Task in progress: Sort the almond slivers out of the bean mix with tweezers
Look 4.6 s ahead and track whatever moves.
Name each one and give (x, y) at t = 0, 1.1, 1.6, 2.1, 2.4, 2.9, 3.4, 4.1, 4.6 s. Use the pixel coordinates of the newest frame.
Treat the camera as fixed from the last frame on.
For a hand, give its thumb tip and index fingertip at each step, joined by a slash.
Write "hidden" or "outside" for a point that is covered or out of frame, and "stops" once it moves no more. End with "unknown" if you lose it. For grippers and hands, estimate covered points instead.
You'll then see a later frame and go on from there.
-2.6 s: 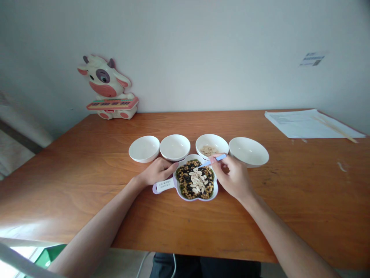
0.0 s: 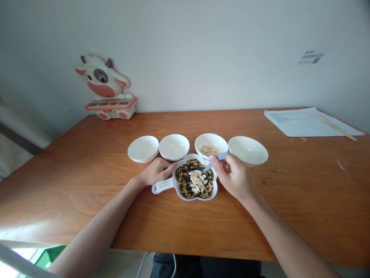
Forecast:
blue tweezers: (214, 162) (212, 161) (212, 161) (212, 162) (211, 163) (213, 166) (213, 169) (211, 171) (211, 168)
right hand: (212, 160)/(216, 166) (209, 158)/(217, 169) (209, 158)/(215, 168) (209, 158)/(212, 167) (209, 158)/(209, 166) (212, 163)/(209, 166) (210, 169)/(208, 171) (207, 174)/(204, 174) (208, 169)/(203, 170)

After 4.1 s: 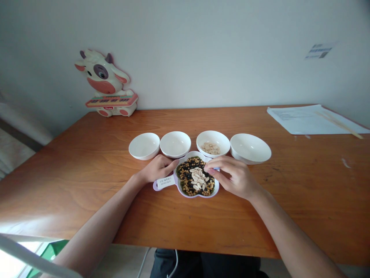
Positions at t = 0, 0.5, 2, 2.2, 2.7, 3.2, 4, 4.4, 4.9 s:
blue tweezers: (213, 168) (214, 165) (218, 162) (234, 152) (235, 148) (239, 143) (233, 147) (235, 146) (228, 145)
pale almond sliver: (208, 171) (208, 169) (209, 167) (215, 155) hidden hidden hidden hidden hidden
right hand: (210, 171)/(206, 171) (210, 166)/(205, 167) (216, 160)/(209, 158) (231, 151)/(226, 144) (231, 148)/(228, 143) (233, 149)/(232, 141) (231, 149)/(226, 144) (226, 147)/(223, 143) (227, 146)/(223, 142)

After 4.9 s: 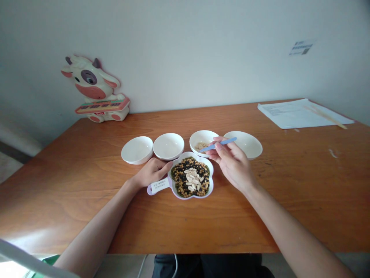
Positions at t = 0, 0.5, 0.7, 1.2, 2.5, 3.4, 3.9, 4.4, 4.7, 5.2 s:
blue tweezers: (219, 144) (223, 142) (213, 152) (210, 159) (207, 160) (234, 137) (215, 149) (203, 162) (201, 163) (199, 166)
right hand: (217, 145)/(214, 142) (222, 140)/(216, 140) (211, 152)/(208, 145) (208, 161)/(203, 158) (205, 162)/(200, 157) (231, 138)/(230, 134) (212, 151)/(211, 148) (200, 165)/(197, 163) (199, 167)/(195, 163) (197, 168)/(194, 165)

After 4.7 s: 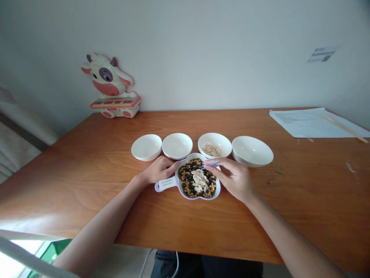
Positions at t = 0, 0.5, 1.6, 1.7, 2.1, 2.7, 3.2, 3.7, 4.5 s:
blue tweezers: (210, 165) (208, 168) (239, 147) (240, 146) (235, 148) (214, 160) (212, 162) (218, 158) (242, 147)
pale almond sliver: hidden (195, 172) (215, 148) (216, 148) hidden hidden hidden hidden hidden
right hand: (208, 168)/(204, 164) (206, 170)/(203, 166) (234, 148)/(234, 146) (236, 147)/(235, 145) (231, 149)/(231, 147) (212, 164)/(211, 161) (210, 165)/(208, 162) (215, 161)/(215, 163) (238, 149)/(238, 146)

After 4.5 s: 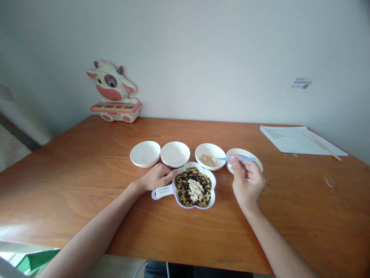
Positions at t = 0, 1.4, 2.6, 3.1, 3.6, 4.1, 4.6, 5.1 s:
blue tweezers: (236, 159) (206, 176) (221, 167) (234, 162) (235, 160) (218, 166) (206, 174) (204, 177)
pale almond sliver: hidden hidden (203, 169) (212, 157) hidden hidden hidden hidden
right hand: (232, 161)/(232, 158) (204, 179)/(202, 176) (217, 169)/(216, 166) (230, 162)/(231, 160) (232, 161)/(233, 158) (216, 168)/(214, 166) (204, 177)/(202, 174) (201, 181)/(198, 177)

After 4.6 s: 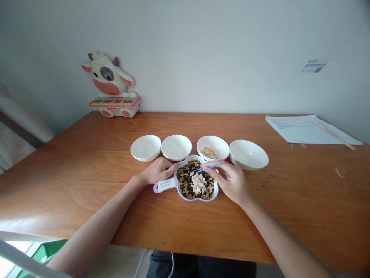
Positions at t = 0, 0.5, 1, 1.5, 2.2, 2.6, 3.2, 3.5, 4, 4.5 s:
blue tweezers: (208, 167) (206, 170) (206, 169) (205, 169) (205, 168) (205, 168) (204, 166) (216, 160) (232, 151) (221, 158)
pale almond sliver: hidden hidden (191, 173) (191, 173) (191, 173) (190, 173) (190, 172) (197, 162) hidden hidden
right hand: (206, 170)/(204, 167) (204, 173)/(200, 169) (204, 171)/(201, 169) (204, 171)/(202, 170) (204, 171)/(201, 169) (203, 170)/(201, 167) (204, 168)/(202, 167) (215, 162)/(212, 161) (232, 153)/(228, 151) (220, 159)/(218, 156)

